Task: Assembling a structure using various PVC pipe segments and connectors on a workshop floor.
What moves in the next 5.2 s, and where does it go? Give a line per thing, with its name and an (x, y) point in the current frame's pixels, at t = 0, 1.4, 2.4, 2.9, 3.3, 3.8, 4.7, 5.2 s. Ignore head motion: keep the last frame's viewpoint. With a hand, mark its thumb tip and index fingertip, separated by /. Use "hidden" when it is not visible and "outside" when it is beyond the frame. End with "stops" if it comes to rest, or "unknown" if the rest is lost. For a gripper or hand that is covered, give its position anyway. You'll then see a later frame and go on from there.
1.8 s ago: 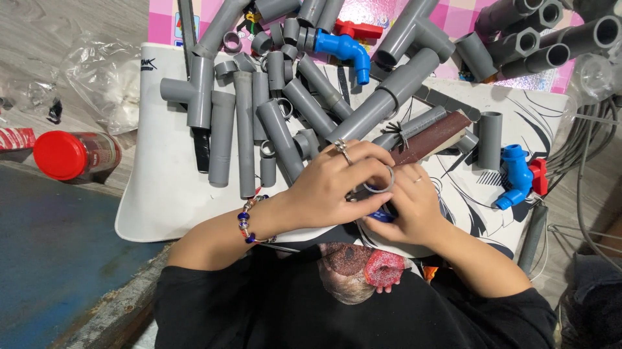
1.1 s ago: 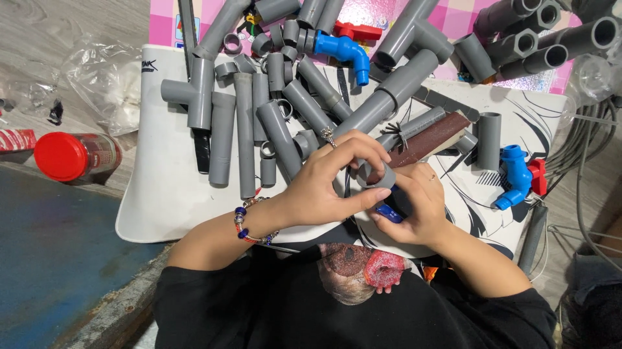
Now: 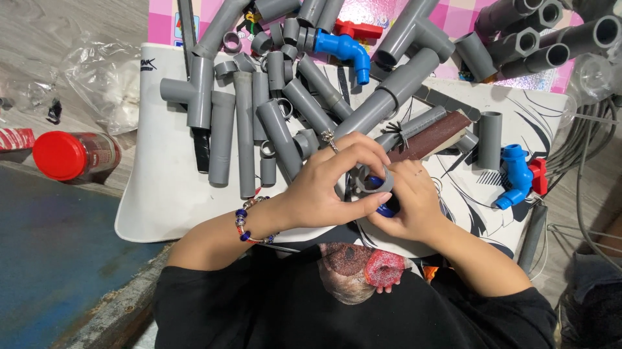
blue-handled cutting pliers: (382, 197) (399, 191) (394, 193) (390, 194) (395, 193) (401, 189) (393, 192) (392, 194)
right hand: (363, 201)/(374, 176) (382, 199)/(395, 163) (375, 199)/(389, 166) (371, 199)/(383, 167) (379, 201)/(392, 165) (383, 198)/(396, 161) (375, 199)/(384, 165) (374, 199)/(382, 167)

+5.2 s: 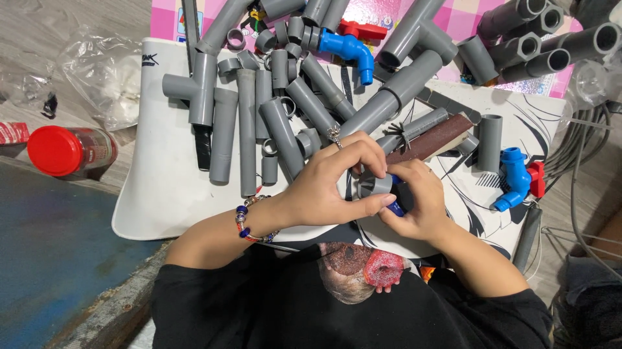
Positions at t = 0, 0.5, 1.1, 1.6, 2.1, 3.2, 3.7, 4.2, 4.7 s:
right hand: (376, 199)/(385, 167) (373, 203)/(380, 173) (372, 202)/(377, 177) (371, 202)/(377, 182) (378, 197)/(384, 171) (384, 200)/(397, 164) (380, 199)/(390, 166) stops

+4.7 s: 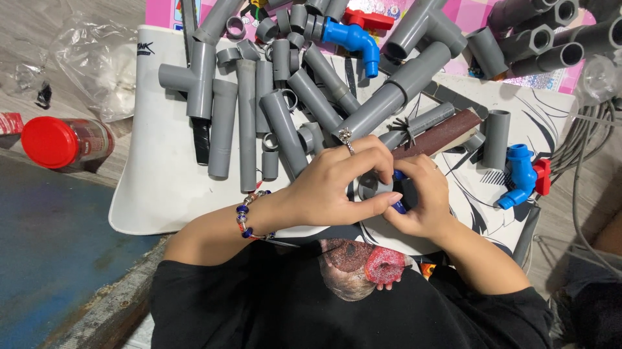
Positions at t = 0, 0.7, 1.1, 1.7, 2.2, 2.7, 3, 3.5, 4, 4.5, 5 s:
blue-handled cutting pliers: (398, 192) (396, 192) (402, 189) (412, 182) (407, 185) (404, 185) (403, 187) (400, 187) (397, 189) (394, 192) (393, 192)
right hand: (382, 196)/(390, 163) (379, 194)/(387, 166) (385, 194)/(396, 159) (391, 191)/(407, 153) (387, 193)/(400, 155) (387, 191)/(397, 155) (387, 193)/(394, 158) (385, 193)/(391, 159) (382, 192)/(389, 161) stops

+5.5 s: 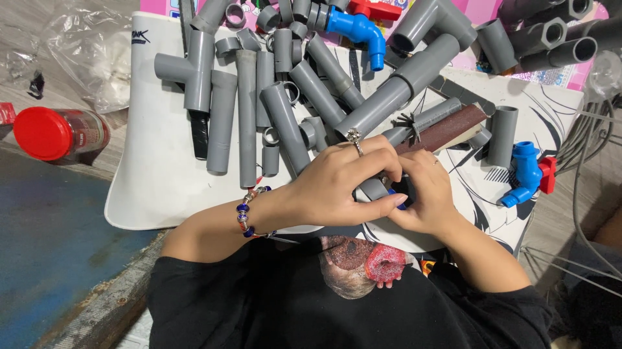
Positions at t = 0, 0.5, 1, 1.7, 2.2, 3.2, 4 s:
right hand: (385, 187)/(388, 160) (380, 190)/(386, 169) (385, 190)/(388, 174) (388, 184)/(392, 158) (385, 192)/(396, 161) (386, 206)/(397, 168) (385, 189)/(392, 168)

